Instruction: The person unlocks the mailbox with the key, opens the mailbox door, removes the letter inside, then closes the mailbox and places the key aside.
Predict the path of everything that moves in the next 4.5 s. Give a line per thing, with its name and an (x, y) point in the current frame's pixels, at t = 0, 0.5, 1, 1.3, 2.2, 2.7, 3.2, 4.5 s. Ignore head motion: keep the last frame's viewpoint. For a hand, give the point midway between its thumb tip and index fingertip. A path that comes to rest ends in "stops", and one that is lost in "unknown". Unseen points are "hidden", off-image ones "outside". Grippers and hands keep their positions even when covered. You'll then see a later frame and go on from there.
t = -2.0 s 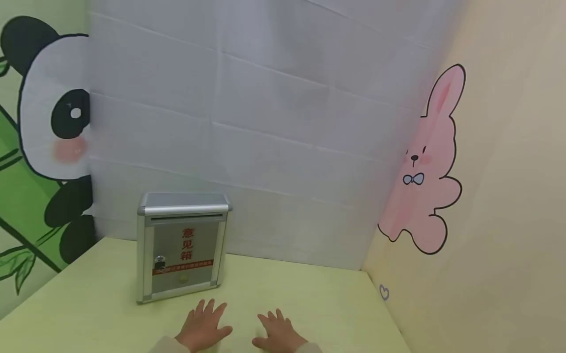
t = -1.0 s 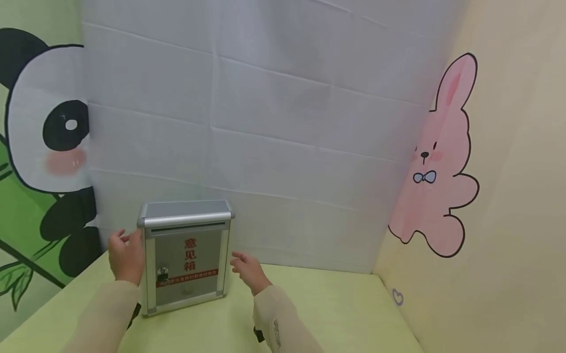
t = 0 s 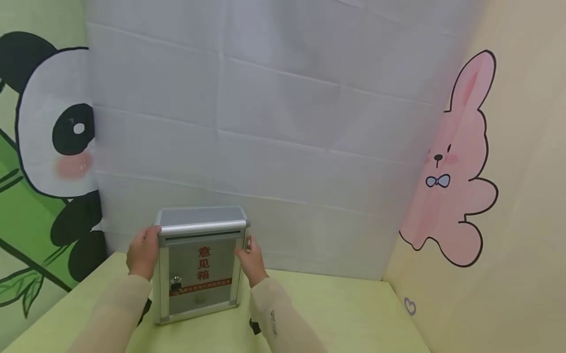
silver metal mailbox: (201, 267) (218, 273) (241, 282) (258, 292) (288, 310) stops
small black-headed key: (175, 285) (175, 285) (175, 285) (175, 285) (175, 285) (175, 285) (261, 347) (267, 350)
left hand: (151, 226) (165, 231) (191, 239) (208, 247) (238, 269) (234, 309) stops
right hand: (236, 241) (255, 253) (281, 268) (297, 279) (334, 305) (264, 344) (245, 345) (250, 347)

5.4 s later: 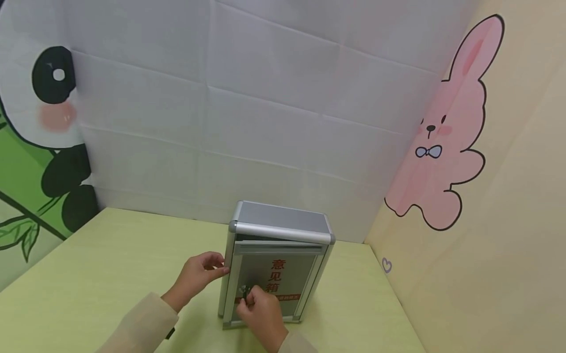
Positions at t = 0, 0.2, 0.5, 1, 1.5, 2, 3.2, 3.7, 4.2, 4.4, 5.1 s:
small black-headed key: (246, 293) (245, 294) (246, 297) (248, 306) (251, 315) (257, 324) (267, 338) stops
left hand: (221, 265) (221, 266) (221, 266) (220, 267) (221, 267) (221, 266) (221, 266) (221, 266) (226, 267) (240, 274) (250, 252)
right hand: (238, 303) (238, 305) (240, 309) (243, 317) (247, 327) (256, 331) (264, 349) (269, 349) stops

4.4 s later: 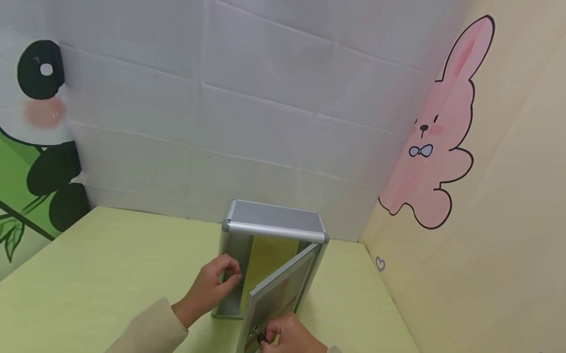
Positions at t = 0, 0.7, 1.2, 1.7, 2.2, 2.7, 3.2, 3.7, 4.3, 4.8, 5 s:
yellow envelope: (265, 266) (265, 266) (268, 265) (268, 266) (266, 268) (265, 271) (264, 272) (260, 274) (255, 278) (247, 282) (245, 283)
left hand: (233, 273) (244, 250) (251, 242) (245, 239) (249, 244) (260, 249) (256, 253) (251, 254) (246, 255) (238, 256) (235, 256)

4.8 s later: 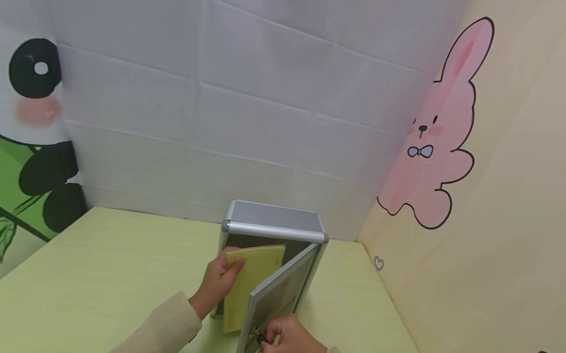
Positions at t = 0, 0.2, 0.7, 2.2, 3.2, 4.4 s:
yellow envelope: (248, 283) (246, 285) (236, 288) (199, 301) (188, 304) (175, 308)
left hand: (239, 257) (235, 257) (223, 258) (177, 262) (170, 261) (159, 269)

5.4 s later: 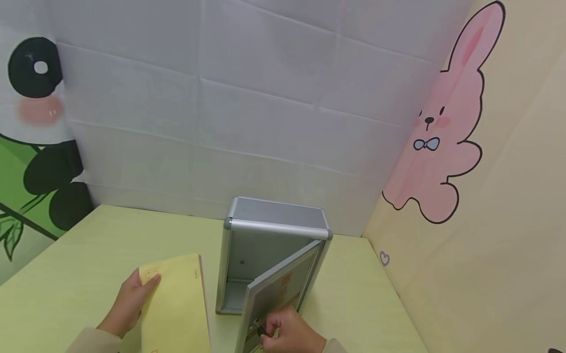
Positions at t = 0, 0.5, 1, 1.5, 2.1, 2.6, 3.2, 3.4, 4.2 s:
yellow envelope: (174, 307) (174, 309) (174, 312) (173, 315) (174, 317) (180, 323) (182, 329) (181, 329) (186, 333)
left hand: (154, 274) (153, 275) (151, 278) (151, 282) (154, 286) (159, 297) (157, 310) (155, 315) (145, 310)

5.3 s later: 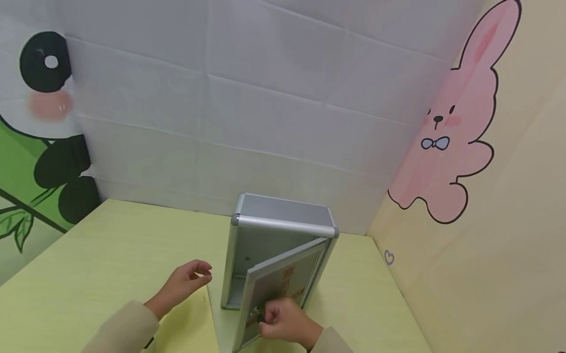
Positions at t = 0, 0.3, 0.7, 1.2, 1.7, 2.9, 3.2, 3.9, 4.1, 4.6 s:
small black-headed key: (260, 317) (257, 309) (252, 303) (250, 293) (251, 282) (249, 278) stops
left hand: (205, 274) (216, 274) (219, 276) (220, 277) (221, 277) stops
right hand: (261, 325) (257, 321) (253, 314) (251, 303) (247, 293) (243, 288) (243, 287) (238, 286) stops

